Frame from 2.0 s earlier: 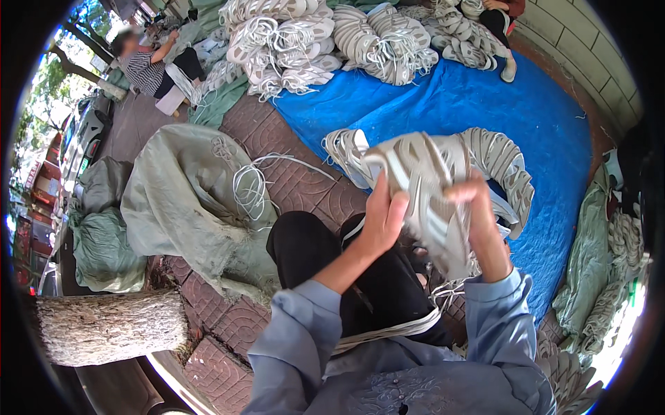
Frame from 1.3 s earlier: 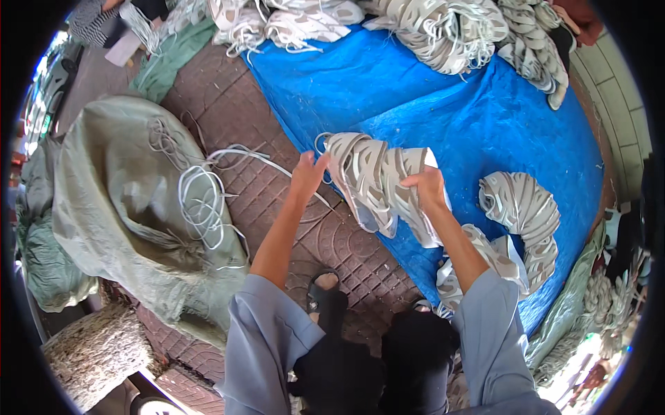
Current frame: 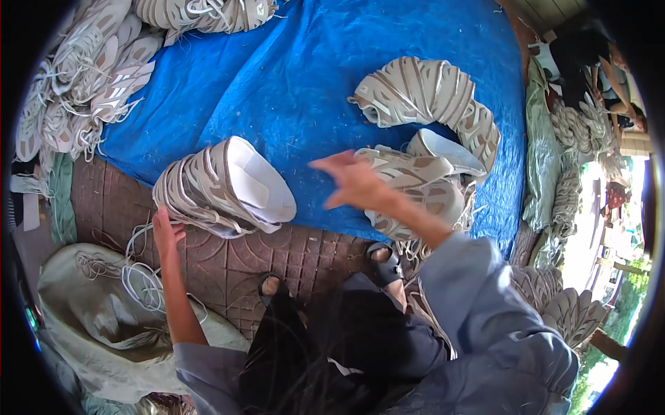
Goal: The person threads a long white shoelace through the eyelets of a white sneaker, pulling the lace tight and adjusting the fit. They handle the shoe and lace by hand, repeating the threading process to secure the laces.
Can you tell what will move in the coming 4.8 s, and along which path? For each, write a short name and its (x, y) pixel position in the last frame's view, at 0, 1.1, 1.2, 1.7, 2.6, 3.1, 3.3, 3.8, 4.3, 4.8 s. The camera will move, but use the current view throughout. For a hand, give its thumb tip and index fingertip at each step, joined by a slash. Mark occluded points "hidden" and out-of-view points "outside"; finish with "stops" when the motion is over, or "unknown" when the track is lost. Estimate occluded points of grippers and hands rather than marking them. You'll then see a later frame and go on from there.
white-and-beige sneaker upper: (445, 154) hidden hidden hidden (397, 414) outside outside (447, 410) (413, 376) (407, 383)
white-and-beige sneaker upper: hidden (378, 196) (378, 196) (378, 196) (386, 247) (390, 280) (454, 255) (342, 308) hidden hidden
left hand: (160, 206)/(164, 208) outside/(273, 399) unknown

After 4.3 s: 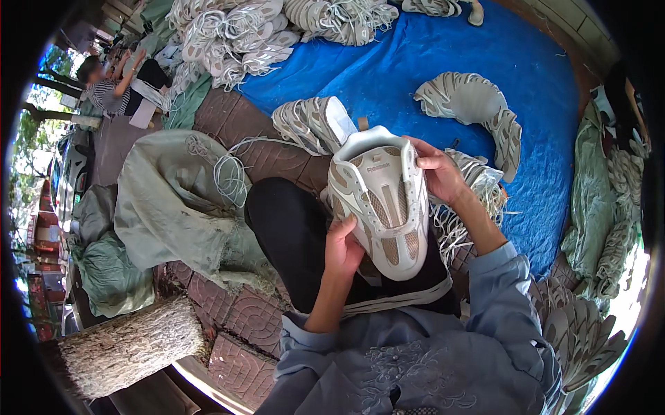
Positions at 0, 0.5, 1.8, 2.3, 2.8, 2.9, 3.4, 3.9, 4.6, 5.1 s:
white-and-beige sneaker upper: (381, 205) (377, 215) (355, 210) (355, 210) (355, 210) (355, 210) (358, 209) (356, 204) stops
long white shoelace: hidden hidden (398, 219) (316, 212) (346, 222) (356, 221) (380, 214) (372, 215) stops
left hand: (351, 215)/(353, 196) (357, 228)/(333, 208) (293, 277)/(300, 282) (280, 216)/(291, 226) (347, 215)/(350, 237) (354, 220)/(354, 244) (368, 270)/(370, 242) (389, 264)/(393, 242) stops
right hand: (419, 158)/(404, 138) (403, 176)/(395, 161) (537, 146)/(537, 148) (531, 154)/(526, 140) (352, 226)/(342, 216) (358, 223)/(351, 218) (386, 214)/(386, 215) (383, 214)/(383, 212) (379, 212)/(381, 211) (378, 216)/(380, 214)

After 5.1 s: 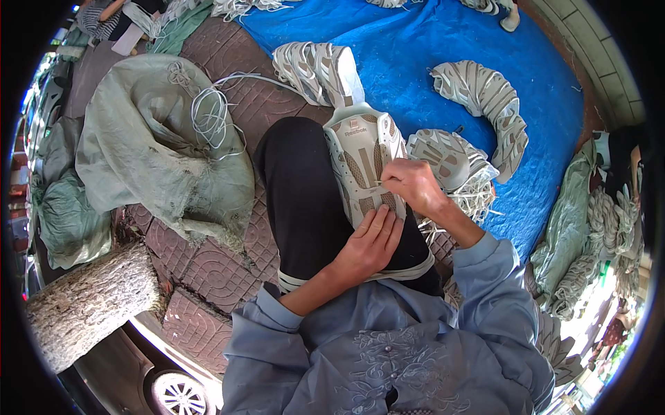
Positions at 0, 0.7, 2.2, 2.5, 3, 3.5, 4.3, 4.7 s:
long white shoelace: (378, 183) (376, 186) hidden hidden hidden (373, 187) (369, 184) (361, 187)
left hand: (386, 242)/(397, 222) (389, 242)/(400, 220) (384, 249)/(397, 223) (386, 249)/(399, 225) (387, 248)/(401, 226) (357, 197)/(360, 187) (353, 192)/(356, 189) (343, 197)/(347, 188)
right hand: (386, 186)/(389, 184) (388, 183)/(389, 180) (375, 183)/(374, 180) (370, 199)/(370, 195) (337, 199)/(340, 193) (383, 184)/(380, 181) (376, 179)/(370, 169) (377, 182)/(371, 166)

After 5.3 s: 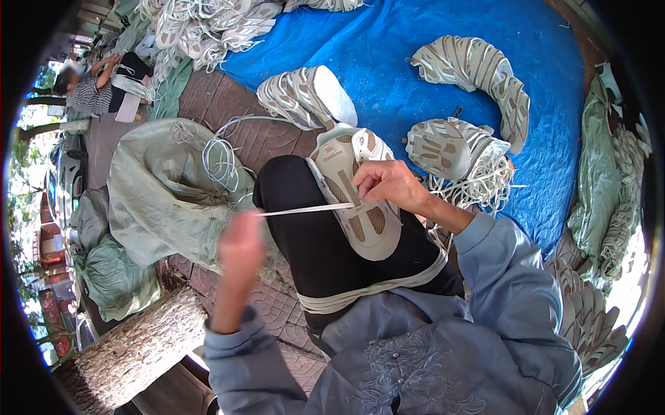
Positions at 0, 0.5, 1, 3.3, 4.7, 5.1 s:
long white shoelace: (317, 209) (332, 211) (326, 211) hidden (313, 228) (304, 232)
left hand: (247, 232)/(251, 219) (159, 260)/(162, 245) (115, 263)/(118, 261) (87, 268)/(90, 255) (350, 215)/(348, 216) (350, 215)/(349, 204)
right hand: (368, 198)/(358, 188) (417, 207)/(409, 182) (424, 162)/(419, 151) unknown

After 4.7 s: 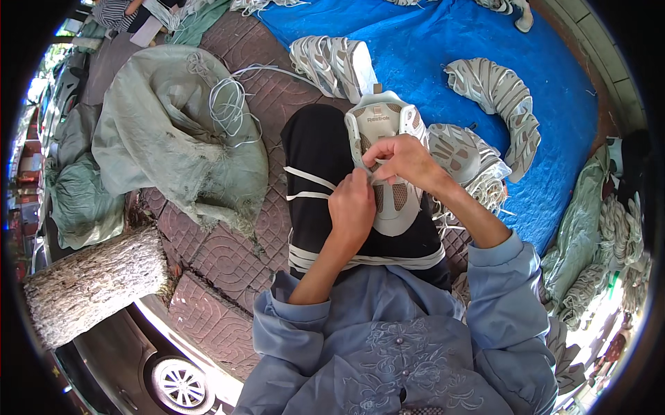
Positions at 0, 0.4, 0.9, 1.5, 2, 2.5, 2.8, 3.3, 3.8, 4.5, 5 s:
long white shoelace: (324, 184) (315, 184) (296, 179) (289, 184) (293, 185) (370, 179) (377, 176) (390, 175) (390, 183) stops
left hand: (363, 181)/(362, 181) (365, 180)/(368, 169) (358, 190)/(357, 175) (355, 188)/(348, 181) (359, 183)/(350, 183) (368, 168)/(366, 167) (357, 140)/(366, 143) (398, 139)/(393, 140) (395, 165)/(399, 147) (387, 178)/(396, 153) (390, 174)/(402, 152)
right hand: (378, 173)/(372, 165) (384, 171)/(373, 160) (376, 173)/(370, 163) (371, 173)/(367, 171) (367, 173)/(369, 170) (396, 157)/(394, 152) (407, 202)/(399, 191) (404, 201)/(401, 191) (397, 198)/(394, 197) (403, 196)/(402, 193) (396, 186)/(402, 185)

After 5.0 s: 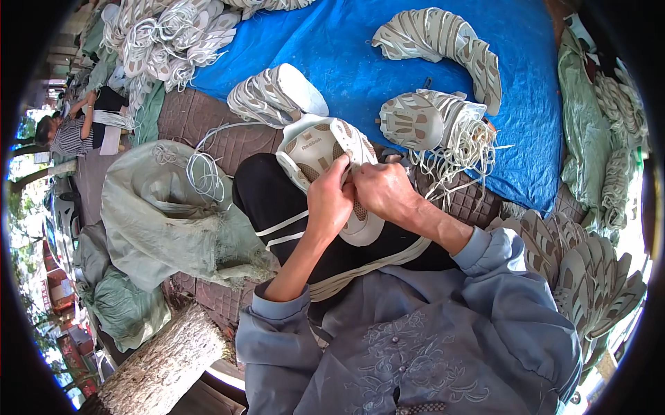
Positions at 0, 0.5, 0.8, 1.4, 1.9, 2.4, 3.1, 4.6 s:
long white shoelace: (351, 189) (355, 183) (351, 184) (333, 197) (345, 184) (328, 192) (334, 180) (363, 137)
left hand: (348, 183)/(348, 157) (347, 181)/(355, 161) (342, 179)/(352, 167) (346, 172)/(344, 169) (339, 178)/(341, 172) (310, 160)/(313, 149) (302, 149)/(305, 140) (354, 244)/(345, 220)
right hand: (360, 190)/(366, 185) (363, 185)/(362, 173) (363, 180)/(355, 160) (363, 176)/(362, 171) (360, 175)/(361, 166) (346, 174)/(350, 170) (337, 176)/(330, 163) outside

